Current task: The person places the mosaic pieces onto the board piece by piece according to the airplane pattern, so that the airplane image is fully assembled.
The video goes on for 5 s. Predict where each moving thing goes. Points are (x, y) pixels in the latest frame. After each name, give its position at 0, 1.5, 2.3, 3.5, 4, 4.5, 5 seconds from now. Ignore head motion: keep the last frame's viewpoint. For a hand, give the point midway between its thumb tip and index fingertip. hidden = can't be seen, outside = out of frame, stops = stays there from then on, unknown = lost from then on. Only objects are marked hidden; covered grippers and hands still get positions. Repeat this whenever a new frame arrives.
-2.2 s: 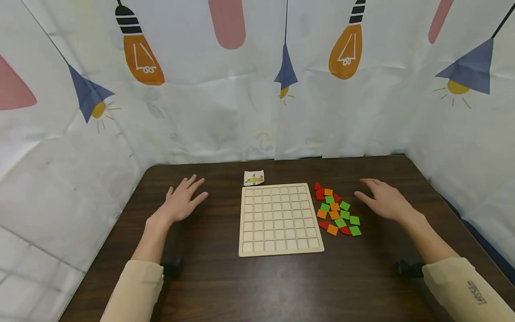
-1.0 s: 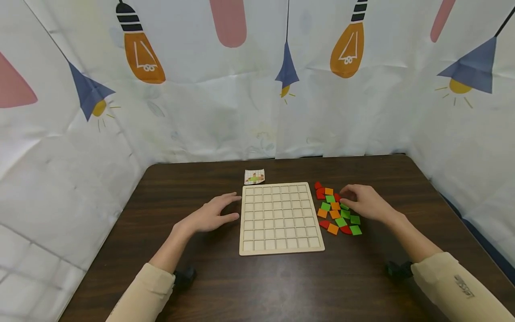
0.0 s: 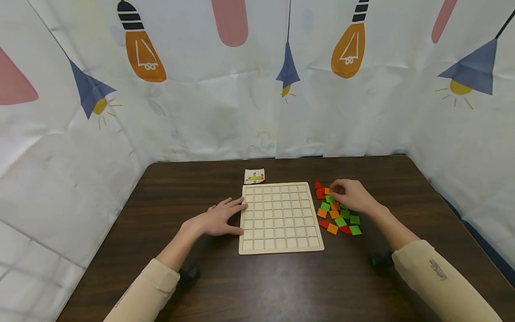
red quarter-circle mosaic piece: (318, 185) (317, 185) (317, 183) (320, 181) (320, 182) (316, 186) (309, 194)
right hand: (324, 194) (312, 184) (313, 183) (312, 183) (313, 182) (307, 187) (300, 199)

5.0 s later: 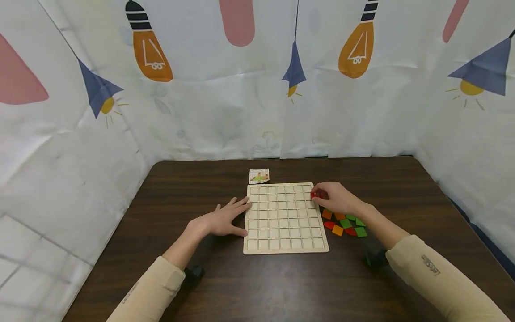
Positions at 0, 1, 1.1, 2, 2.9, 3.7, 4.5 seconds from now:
right hand: (305, 199) (302, 206) (301, 206) (308, 201) (333, 193) stops

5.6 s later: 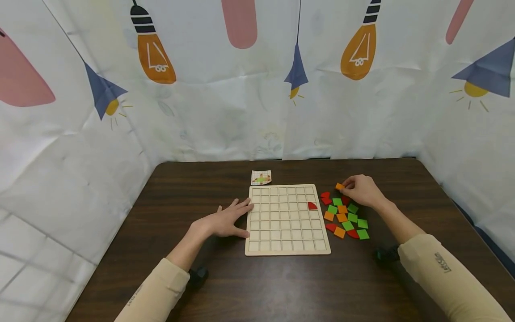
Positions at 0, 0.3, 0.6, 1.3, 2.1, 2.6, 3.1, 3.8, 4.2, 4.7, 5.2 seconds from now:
orange square mosaic piece: (340, 187) (339, 187) (335, 190) (323, 202) (316, 212) stops
right hand: (336, 191) (335, 191) (332, 193) (319, 204) (312, 214) (309, 217) (310, 216) (328, 204) (340, 200) stops

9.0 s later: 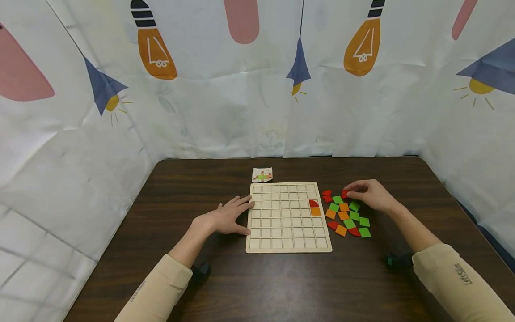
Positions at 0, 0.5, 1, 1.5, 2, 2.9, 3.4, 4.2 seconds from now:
red quarter-circle mosaic piece: (344, 194) (341, 197) (333, 202) (328, 209) (322, 217) (317, 221) stops
right hand: (341, 193) (336, 196) (329, 202) (324, 210) (319, 216) (313, 221) (312, 221) (328, 211)

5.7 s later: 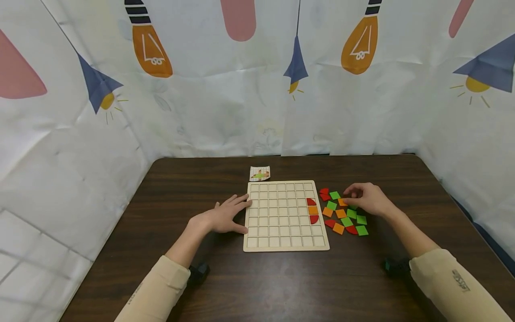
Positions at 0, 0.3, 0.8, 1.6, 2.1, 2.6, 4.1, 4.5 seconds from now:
orange square mosaic piece: (343, 202) (346, 199) (345, 199) (345, 196) (337, 197) (326, 200) (304, 209) (303, 210)
right hand: (339, 200) (341, 197) (342, 202) (342, 200) (333, 200) (323, 203) (299, 213) (297, 214)

